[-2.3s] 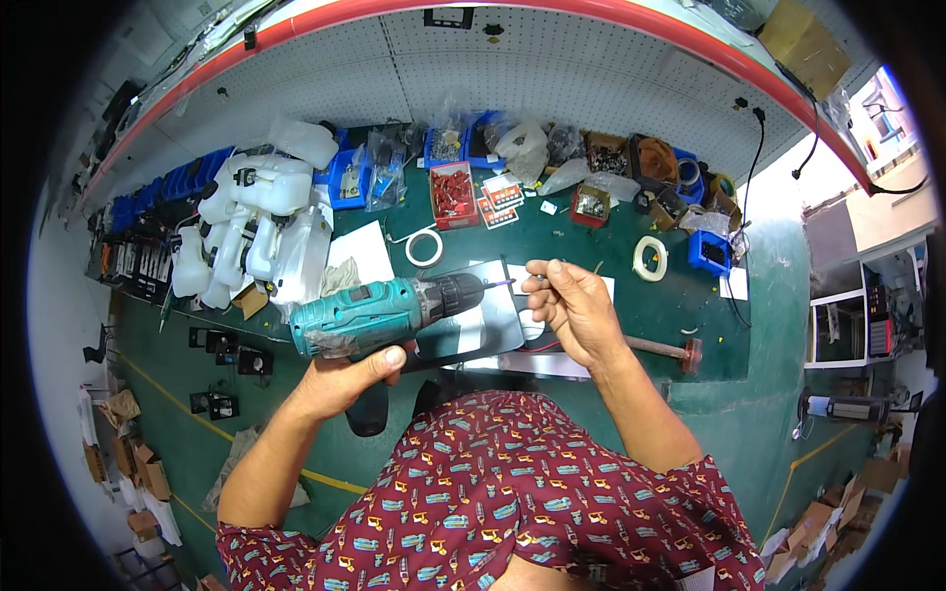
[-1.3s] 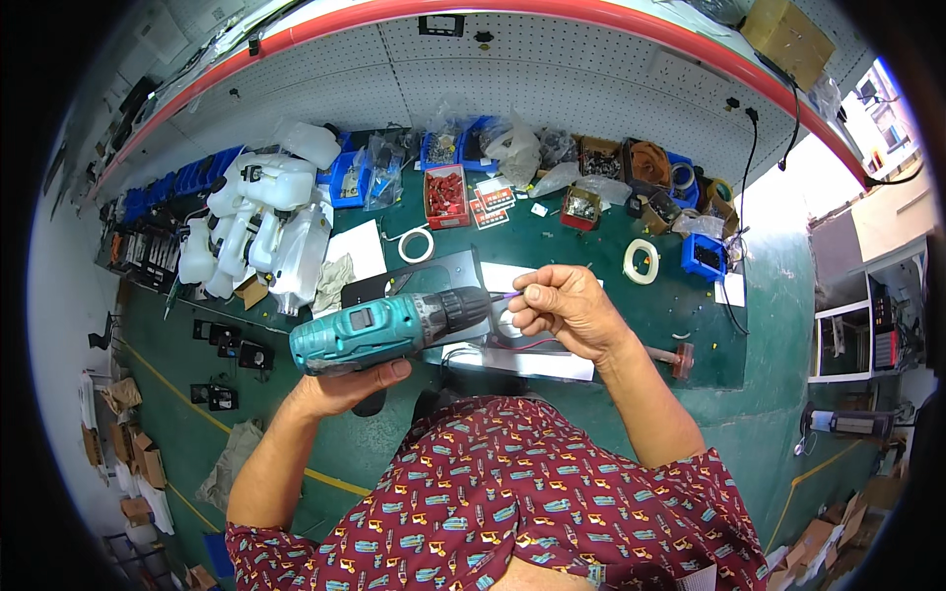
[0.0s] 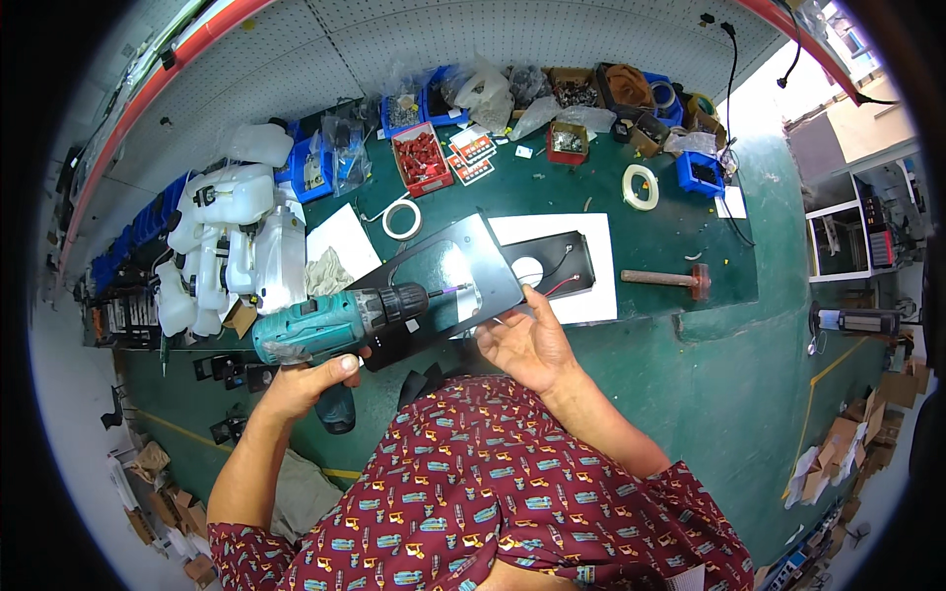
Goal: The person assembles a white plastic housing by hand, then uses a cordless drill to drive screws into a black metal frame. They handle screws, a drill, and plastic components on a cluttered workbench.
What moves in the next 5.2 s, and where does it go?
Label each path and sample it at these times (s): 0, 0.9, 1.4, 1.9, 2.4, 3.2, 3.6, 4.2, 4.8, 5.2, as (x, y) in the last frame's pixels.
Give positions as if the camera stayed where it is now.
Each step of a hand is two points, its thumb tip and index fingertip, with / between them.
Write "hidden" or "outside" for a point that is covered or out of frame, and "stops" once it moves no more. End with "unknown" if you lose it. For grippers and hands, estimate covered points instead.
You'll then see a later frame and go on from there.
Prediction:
teal cordless drill: (325, 328) (330, 337) (315, 314) (311, 294) (318, 303) (320, 307) (333, 336) (363, 325) (404, 301) (415, 272)
black metal frame with wires: (473, 281) (455, 282) (461, 274) (456, 273) (458, 272) (460, 272) (455, 269) (461, 265) (481, 262) (489, 256)
left hand: (354, 362)/(355, 337) (353, 356)/(370, 348) (338, 328)/(355, 322) (333, 308)/(347, 304) (339, 317)/(353, 313) (344, 321)/(356, 317) (362, 366)/(359, 343) (381, 367)/(375, 331) (390, 334)/(390, 311) (434, 326)/(442, 286)
right hand: (527, 284)/(493, 298) (503, 294)/(491, 298) (492, 300)/(497, 299) (495, 298)/(497, 298) (495, 297)/(496, 295) (497, 296)/(497, 293) (489, 299)/(490, 289) (483, 297)/(485, 290) (481, 294)/(471, 288) (475, 291)/(468, 278)

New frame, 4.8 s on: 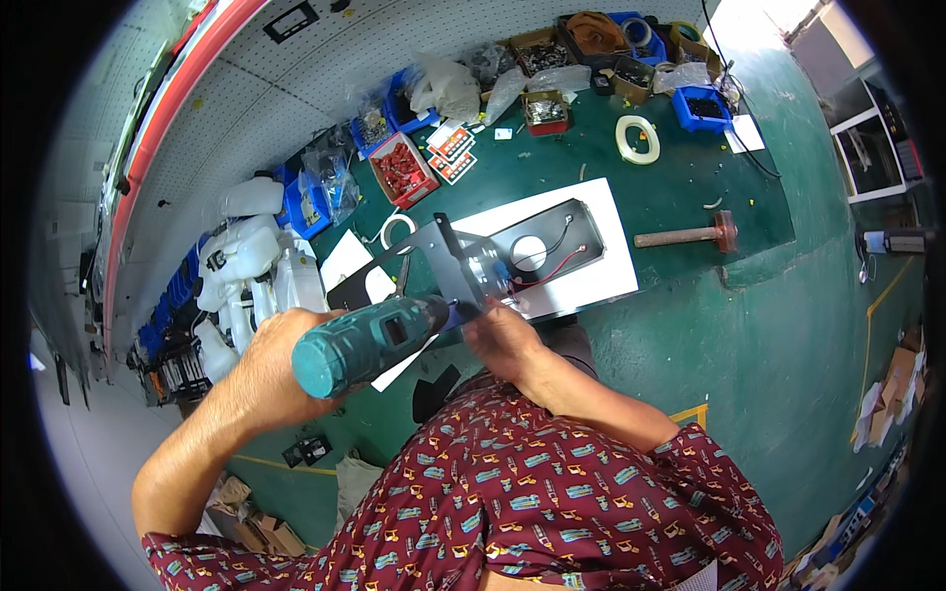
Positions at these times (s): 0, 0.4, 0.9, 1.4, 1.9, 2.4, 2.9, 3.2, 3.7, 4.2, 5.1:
teal cordless drill: (367, 343) (359, 321) (328, 325) (240, 358) (295, 375) (369, 342) (393, 346) (393, 346) (412, 353) (428, 341) (416, 337)
black metal frame with wires: (466, 269) (473, 260) (471, 257) (477, 203) (526, 183) (511, 190) (515, 191) (518, 192) (514, 197) (527, 215) (530, 218)
left hand: (359, 377)/(357, 355) (387, 367)/(392, 325) (352, 380)/(356, 333) (271, 386)/(263, 355) (327, 395)/(319, 367) (402, 368)/(389, 342) (424, 370)/(415, 339) (426, 368)/(417, 340) (412, 371)/(392, 344) (435, 370)/(424, 345) (437, 362)/(433, 341)
right hand: (472, 301)/(463, 296) (466, 299)/(456, 287) (504, 300)/(512, 266) (502, 289)/(512, 254) (518, 230)/(498, 243) (532, 218)/(477, 223) (528, 220)/(478, 225) (528, 218)/(480, 223) (528, 228)/(482, 227) (527, 243)/(489, 243) (527, 245)/(492, 246)

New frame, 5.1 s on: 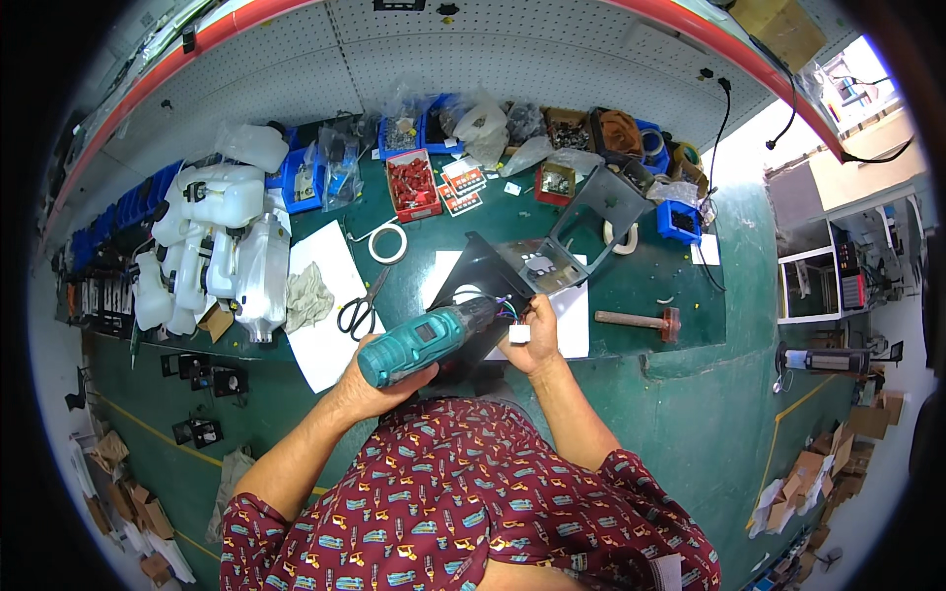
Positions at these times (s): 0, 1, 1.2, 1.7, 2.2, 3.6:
teal cordless drill: (420, 344) (394, 321) (407, 305) (407, 322) (410, 320) (390, 308)
left hand: (435, 373)/(436, 352) (420, 343)/(413, 326) (426, 330)/(419, 313) (427, 349)/(421, 321) (430, 346)/(428, 319) (376, 328)/(375, 301)
right hand: (524, 292)/(494, 284) (531, 296)/(497, 282) (533, 296)/(497, 281) (535, 294)/(500, 279) (539, 291)/(503, 275) (542, 303)/(504, 294)

